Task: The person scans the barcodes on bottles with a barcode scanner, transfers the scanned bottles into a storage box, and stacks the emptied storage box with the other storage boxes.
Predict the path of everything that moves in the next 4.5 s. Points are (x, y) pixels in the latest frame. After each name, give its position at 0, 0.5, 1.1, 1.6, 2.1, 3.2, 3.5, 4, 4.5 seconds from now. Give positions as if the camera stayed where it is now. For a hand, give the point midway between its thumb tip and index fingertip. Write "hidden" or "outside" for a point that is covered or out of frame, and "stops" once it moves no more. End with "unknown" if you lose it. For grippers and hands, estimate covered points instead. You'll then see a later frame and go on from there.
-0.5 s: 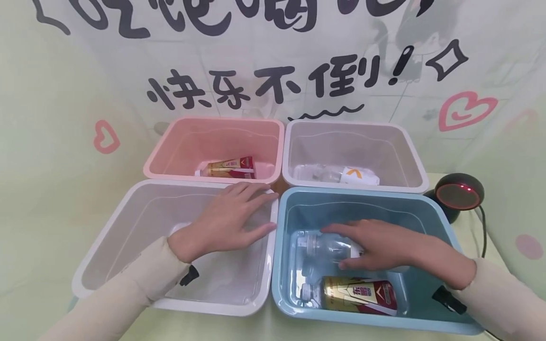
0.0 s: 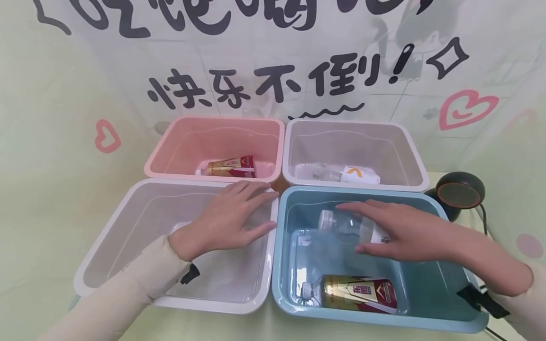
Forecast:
clear bottle with white and orange label: (369, 230) (400, 216) (448, 206) (489, 203) (503, 209) (490, 206) (484, 206) stops
right hand: (337, 232) (374, 217) (427, 200) (473, 183) (495, 191) (485, 193) stops

